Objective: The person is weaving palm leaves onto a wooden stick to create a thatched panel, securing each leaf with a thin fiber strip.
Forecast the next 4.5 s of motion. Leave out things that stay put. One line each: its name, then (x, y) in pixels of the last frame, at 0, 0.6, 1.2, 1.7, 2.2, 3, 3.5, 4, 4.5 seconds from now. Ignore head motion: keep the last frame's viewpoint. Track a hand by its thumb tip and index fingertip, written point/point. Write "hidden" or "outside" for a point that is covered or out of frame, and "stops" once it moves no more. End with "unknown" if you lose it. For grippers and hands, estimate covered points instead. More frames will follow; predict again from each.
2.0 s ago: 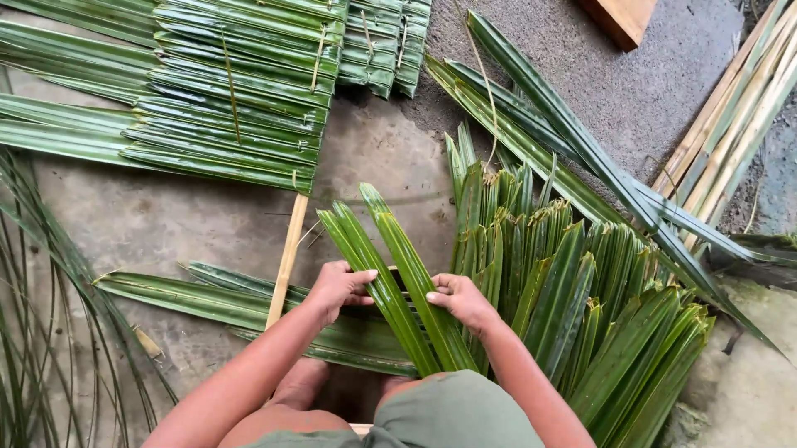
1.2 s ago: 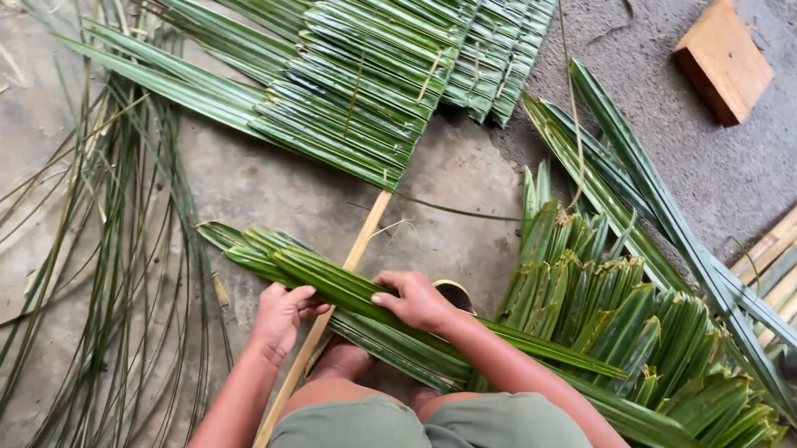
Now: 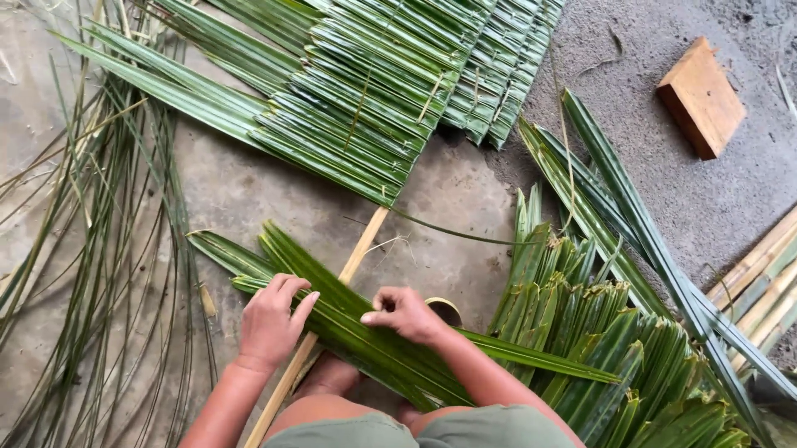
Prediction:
pair of green palm leaves: (380, 330) (392, 296) (370, 303) (380, 318) (387, 319) (418, 297) (416, 253) stops
broad green palm leaf: (361, 348) (357, 342) (349, 340) (348, 334) stops
left hand: (317, 296)/(307, 288) (283, 273)/(281, 267) (271, 277)/(229, 254) (289, 237)/(294, 237) (312, 244)/(311, 232) (275, 214)/(265, 211) (270, 177)/(260, 178) (268, 173)/(258, 174) (366, 210)/(355, 218)
right hand: (365, 322)/(375, 313) (375, 291)/(379, 276) (358, 305)/(358, 286) (387, 318)/(388, 316) (395, 319)/(394, 316) (406, 306)/(413, 301) (391, 242)/(397, 240) (385, 238)/(387, 232) (381, 238)/(384, 233)

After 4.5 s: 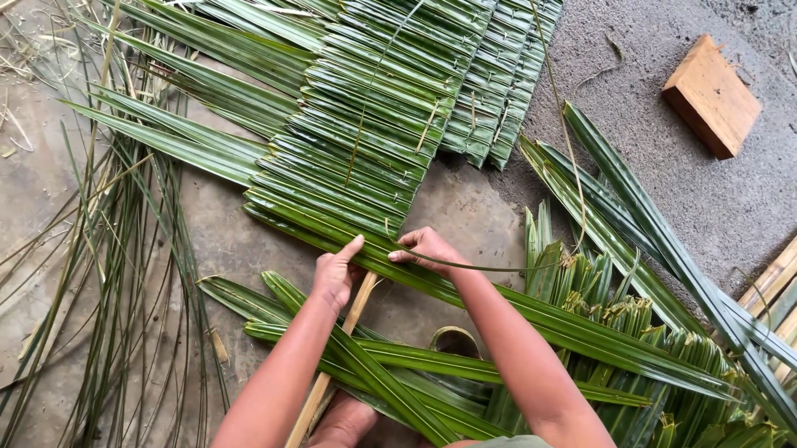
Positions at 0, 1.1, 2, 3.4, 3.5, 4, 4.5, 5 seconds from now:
pair of green palm leaves: (417, 274) (402, 266) (410, 264) (366, 245) (316, 227) (293, 215) (298, 220) (304, 220)
left hand: (368, 237)/(358, 245) (371, 248)/(360, 255) (370, 245)/(358, 255) (342, 226)/(352, 229) (337, 221)/(325, 226) (310, 220)/(305, 229) (380, 234)/(356, 250) (378, 235)/(354, 251)
right hand: (384, 263)/(387, 258) (406, 251)/(407, 244) (391, 274)/(400, 253) (373, 242)/(377, 239) (372, 242)/(377, 240) (375, 242)/(379, 241) (385, 233)/(389, 233) (382, 260)/(383, 260)

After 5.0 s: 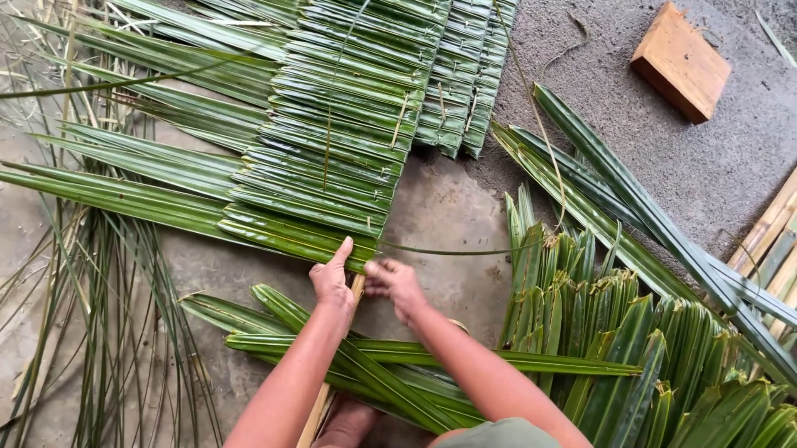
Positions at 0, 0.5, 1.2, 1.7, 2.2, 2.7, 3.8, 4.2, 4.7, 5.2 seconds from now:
pair of green palm leaves: (280, 233) (280, 231) (283, 229) (282, 229) (280, 223) (282, 224) (278, 223) (278, 227) (263, 224) (271, 225)
thin fiber stitching strip: (461, 253) (461, 253) (461, 253) (461, 253) (461, 253) (461, 253) (461, 253) (461, 253) (437, 253) (441, 242)
left hand: (356, 240)/(335, 258) (365, 232)/(343, 255) (362, 235)/(343, 257) (362, 239)/(346, 244) (362, 235)/(347, 246) (361, 234)/(346, 240) (365, 225)/(354, 234) (366, 224)/(351, 238) (360, 223)/(347, 232) (362, 218)/(343, 237)
right hand: (365, 264)/(367, 264) (368, 265)/(363, 267) (367, 274)/(365, 271) (374, 265)/(366, 267) (374, 264)/(365, 270) (385, 240)/(387, 239) (367, 229)/(371, 230) (379, 235)/(388, 235) (311, 185)/(310, 173) (341, 153)/(341, 149)

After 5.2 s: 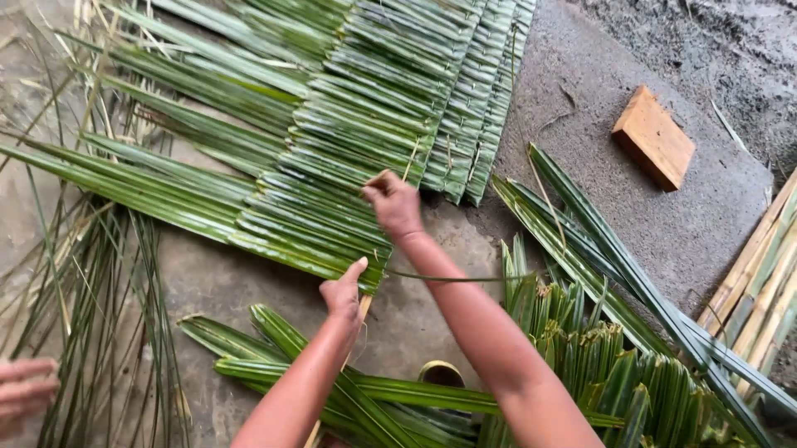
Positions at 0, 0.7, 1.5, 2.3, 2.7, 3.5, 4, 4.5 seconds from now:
thatched palm panel on wooden stick: (349, 149) (341, 151) (344, 152) (364, 140) (363, 135) (368, 140) (365, 142) (361, 142)
thin fiber stitching strip: (461, 279) (456, 315) (461, 252) (469, 332) (443, 331) (456, 376) stops
right hand: (365, 187)/(366, 183) (376, 249)/(380, 249) (373, 255)/(373, 259) (368, 258)/(371, 249) (375, 278)/(382, 285) (375, 261)/(381, 266) (375, 262)/(382, 266) (374, 267)/(375, 266)

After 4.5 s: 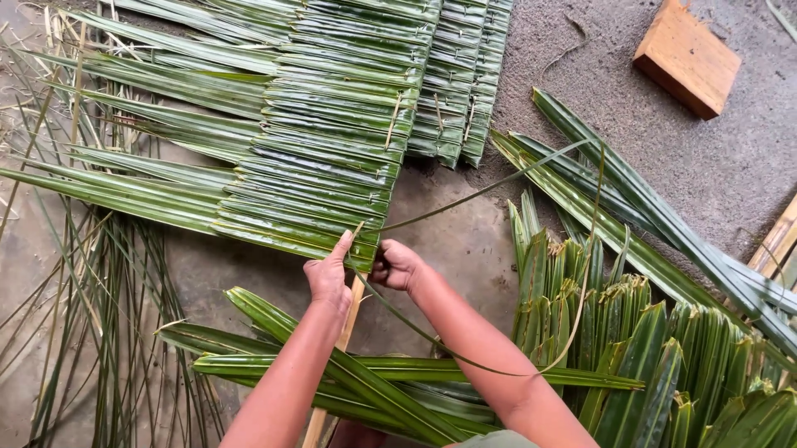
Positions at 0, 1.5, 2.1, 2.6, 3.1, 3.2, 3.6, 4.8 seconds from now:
thatched palm panel on wooden stick: (330, 124) (320, 131) (316, 134) (317, 141) (321, 141) (323, 141) (321, 138) (331, 135)
pair of green palm leaves: (271, 235) (275, 238) (275, 240) (269, 241) (273, 243) (274, 242) (271, 244) (285, 247)
thin fiber stitching strip: (455, 355) hidden (431, 258) (388, 234) (392, 294) (384, 296) (366, 280) (331, 357)
left hand: (359, 229)/(341, 246) (353, 245)/(341, 260) (328, 233)/(320, 253) (321, 235)/(319, 255) (335, 236)/(329, 247) (333, 236)/(332, 247) (338, 241)/(334, 249) (355, 240)/(343, 252)

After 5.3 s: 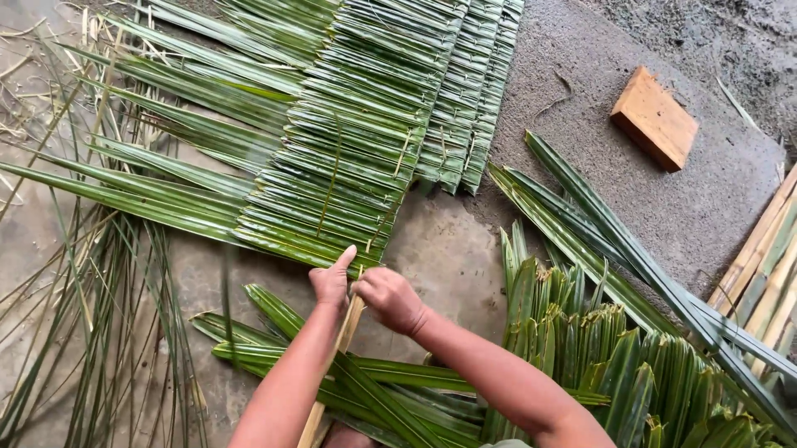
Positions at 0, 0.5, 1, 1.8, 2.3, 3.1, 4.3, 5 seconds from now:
thatched palm panel on wooden stick: (346, 143) (348, 142) (346, 141) (348, 140) (351, 140) (361, 123) (346, 159) (346, 159)
pair of green palm leaves: (286, 245) (284, 245) (288, 244) (286, 247) (291, 246) (301, 225) stops
broad green palm leaf: (352, 377) (352, 377) (352, 377) (352, 377) (352, 377) (352, 377) (352, 377) (369, 335)
narrow pointed palm leaf: (417, 377) (417, 377) (417, 377) (417, 377) (417, 377) (417, 377) (417, 377) (354, 360)
thin fiber stitching strip: (349, 311) (344, 357) (352, 324) (350, 329) (334, 339) (366, 293) (586, 354) (586, 354)
left hand: (356, 252)/(342, 260) (354, 247)/(336, 271) (354, 247)/(330, 269) (356, 255)/(342, 262) (351, 249)/(353, 266) (377, 230)/(385, 253) (282, 271)/(284, 273) (321, 349)/(322, 364)
right hand: (356, 293)/(359, 295) (355, 305)/(348, 295) (337, 388)/(342, 376) (347, 348)/(345, 343) (355, 295)/(346, 292) (369, 283)/(370, 304) (388, 347)/(398, 315) (376, 354)/(377, 340)

